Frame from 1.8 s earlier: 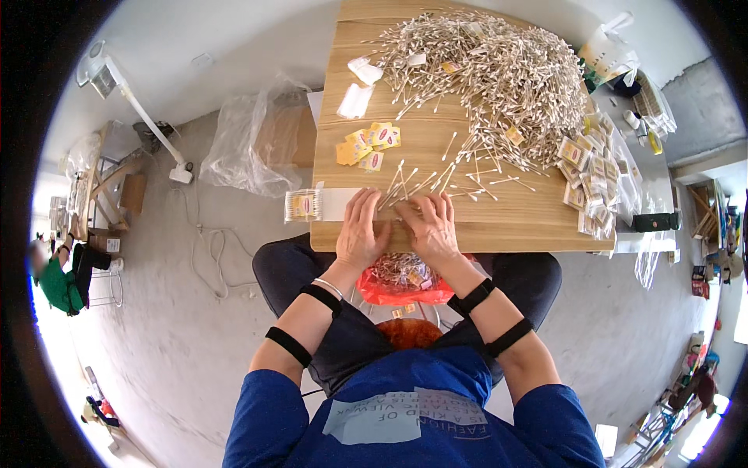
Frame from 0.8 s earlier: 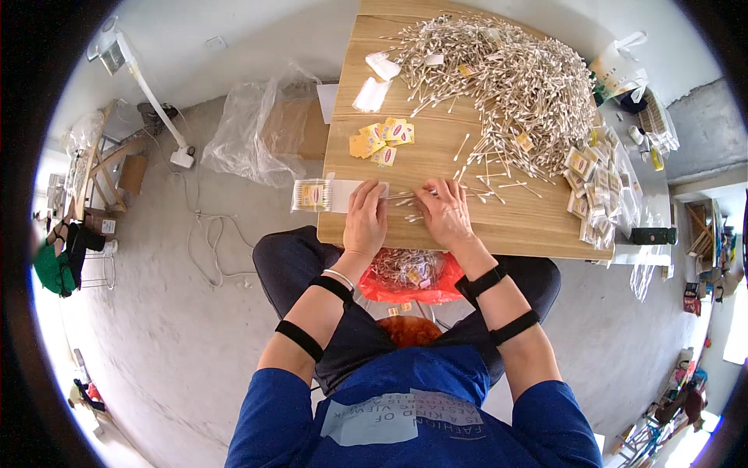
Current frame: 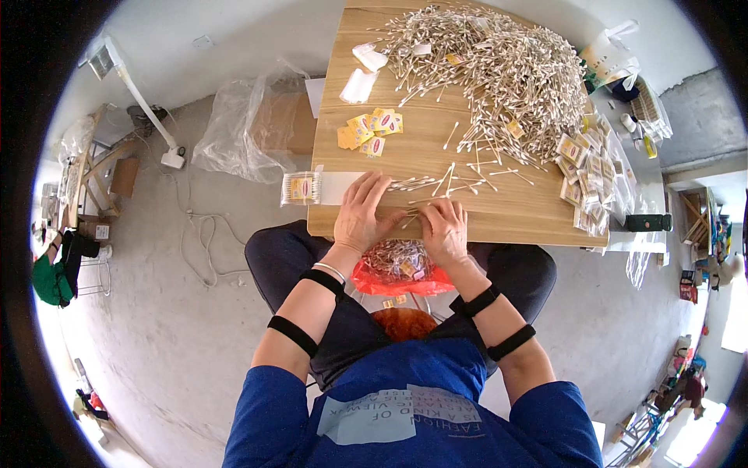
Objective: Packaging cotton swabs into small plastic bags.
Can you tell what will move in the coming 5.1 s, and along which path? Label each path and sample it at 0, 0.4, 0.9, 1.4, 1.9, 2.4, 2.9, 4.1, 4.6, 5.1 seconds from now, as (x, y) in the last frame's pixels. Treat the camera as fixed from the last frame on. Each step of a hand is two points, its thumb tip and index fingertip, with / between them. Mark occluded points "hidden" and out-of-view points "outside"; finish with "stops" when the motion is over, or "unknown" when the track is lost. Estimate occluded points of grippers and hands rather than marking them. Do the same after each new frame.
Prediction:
cotton swab: hidden hidden hidden hidden (408, 203) (431, 176) (427, 202) (427, 231) (430, 225) (410, 235)
left hand: (393, 208)/(384, 176) (399, 224)/(390, 181) (394, 218)/(393, 203) (388, 206)/(386, 199) (392, 213)/(390, 201) (390, 207)/(385, 184) (428, 212)/(425, 204) (424, 232)/(425, 233) (418, 274)/(419, 261) (398, 239)/(395, 236)
right hand: (424, 219)/(422, 210) (412, 217)/(410, 210) (429, 211)/(418, 199) (432, 210)/(420, 200) (419, 208)/(416, 201) (432, 191)/(431, 182) (442, 201)/(440, 194) (437, 237)/(435, 236) (437, 229)/(433, 231) (419, 235)/(423, 233)

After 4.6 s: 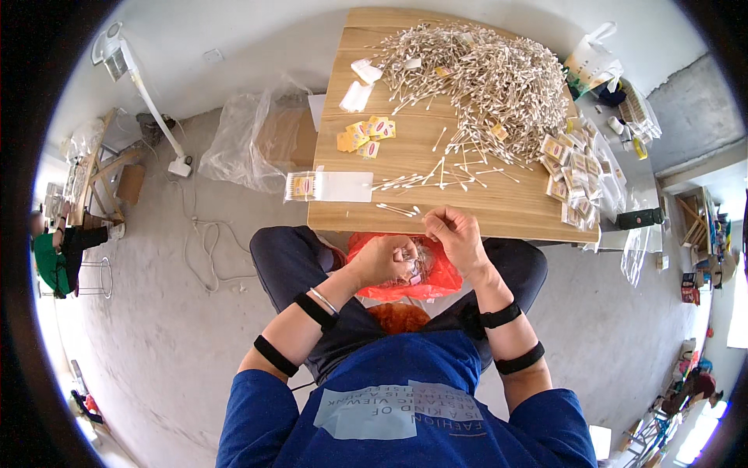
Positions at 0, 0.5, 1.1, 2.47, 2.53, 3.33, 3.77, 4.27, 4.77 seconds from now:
cotton swab: (420, 215) (402, 229) hidden hidden hidden hidden hidden hidden hidden
left hand: (410, 267)/(412, 255) (391, 233)/(389, 231) (394, 218)/(397, 200) (393, 193)/(394, 184) (395, 196)/(395, 188) (396, 195)/(401, 185) (390, 193)/(396, 186) (382, 187)/(390, 183) (381, 184)/(387, 181)
right hand: (426, 218)/(422, 222) (411, 230)/(415, 229) (432, 198)/(426, 187) (427, 179)/(425, 172) (428, 184)/(427, 178) (424, 202)/(412, 185) (433, 200)/(424, 184) (421, 207)/(406, 192) (442, 250)/(433, 235)

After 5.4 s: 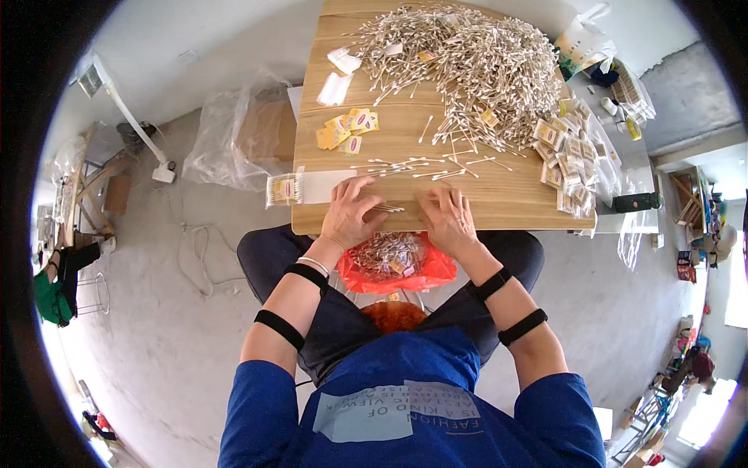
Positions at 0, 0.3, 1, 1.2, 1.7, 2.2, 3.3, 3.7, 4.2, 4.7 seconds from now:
cotton swab: (452, 190) (452, 190) (421, 232) hidden hidden hidden hidden hidden hidden hidden
right hand: (425, 218)/(420, 195) (437, 235)/(432, 219) (427, 239)/(417, 229) (453, 198)/(446, 185) (420, 241)/(412, 224) (431, 204)/(429, 199) (441, 196)/(441, 190) (442, 181)/(443, 166) (406, 270)/(407, 265) (406, 193)/(403, 184)

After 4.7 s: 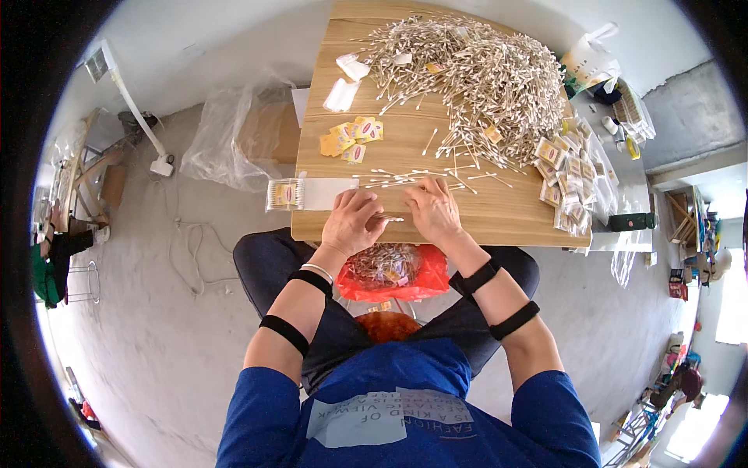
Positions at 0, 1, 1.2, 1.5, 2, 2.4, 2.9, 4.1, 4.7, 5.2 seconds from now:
cotton swab: hidden hidden hidden hidden hidden hidden hidden (405, 178) (440, 183) (421, 214)
cotton swab: hidden hidden hidden (413, 211) (416, 242) hidden hidden hidden hidden hidden
left hand: (381, 221)/(379, 209) (381, 222)/(379, 209) (381, 222)/(378, 209) (381, 223)/(378, 210) (381, 222)/(378, 210) (381, 220)/(376, 192) (387, 219)/(375, 185) (389, 222)/(385, 195) (409, 220)/(405, 203) (414, 225)/(406, 220)
right hand: (408, 204)/(405, 195) (396, 200)/(397, 195) (401, 205)/(400, 201) (427, 213)/(419, 207) (429, 242)/(423, 234) (410, 222)/(408, 215) (425, 175)/(425, 171) (408, 184)/(411, 180) (436, 190)/(438, 190) (446, 209)/(457, 185)

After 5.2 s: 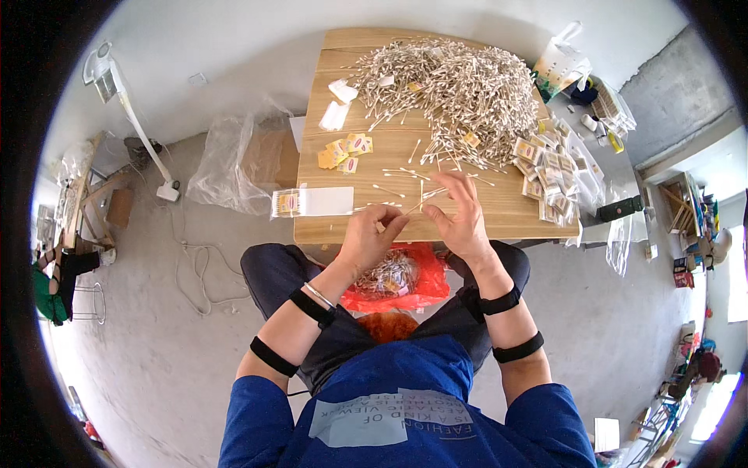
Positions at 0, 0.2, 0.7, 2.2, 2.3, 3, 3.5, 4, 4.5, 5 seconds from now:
cotton swab: (389, 191) (389, 191) (389, 191) (389, 191) (389, 191) (389, 191) (391, 181) (409, 188) (406, 212) (421, 212)
left hand: (405, 220)/(397, 217) (406, 224)/(398, 220) (403, 270)/(398, 268) (384, 234)/(380, 207) (385, 233)/(381, 208) (379, 223)/(379, 209) (383, 222)/(376, 204) (396, 201)/(392, 195) (399, 209)/(397, 206) (415, 249)/(405, 239)
right hand: (431, 201)/(438, 179) (425, 218)/(428, 210) (426, 222)/(423, 221) (403, 211)/(389, 200) (405, 212)/(388, 200) (406, 249)/(409, 245) (390, 192)/(393, 191) (419, 184)/(422, 183) (412, 223)/(414, 218) (424, 224)/(421, 223)

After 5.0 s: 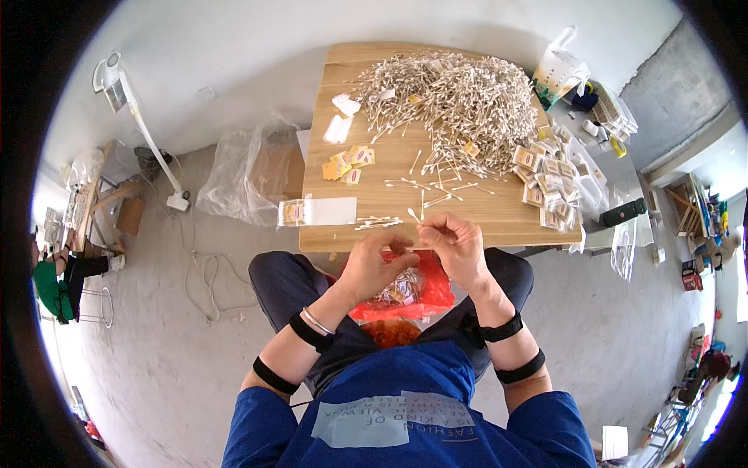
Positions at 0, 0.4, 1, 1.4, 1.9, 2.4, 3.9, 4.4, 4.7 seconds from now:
cotton swab: (417, 220) (410, 234) (410, 236) (409, 229) (411, 229) (431, 216) (405, 232) (406, 237) (397, 254)
left hand: (414, 256)/(404, 247) (406, 225)/(403, 219) (401, 223)/(407, 216) (408, 228)/(411, 227) (405, 221)/(411, 222) (410, 229)/(419, 234) (403, 230)/(407, 232) (402, 227)/(404, 230) (399, 258)/(401, 258)
right hand: (421, 232)/(419, 231) (414, 239)/(413, 235) (415, 241)/(405, 247) (411, 242)/(403, 246) (415, 238)/(400, 249) (432, 224)/(421, 227) (411, 243)/(405, 244) (409, 241)/(403, 245) (405, 259)/(404, 269)

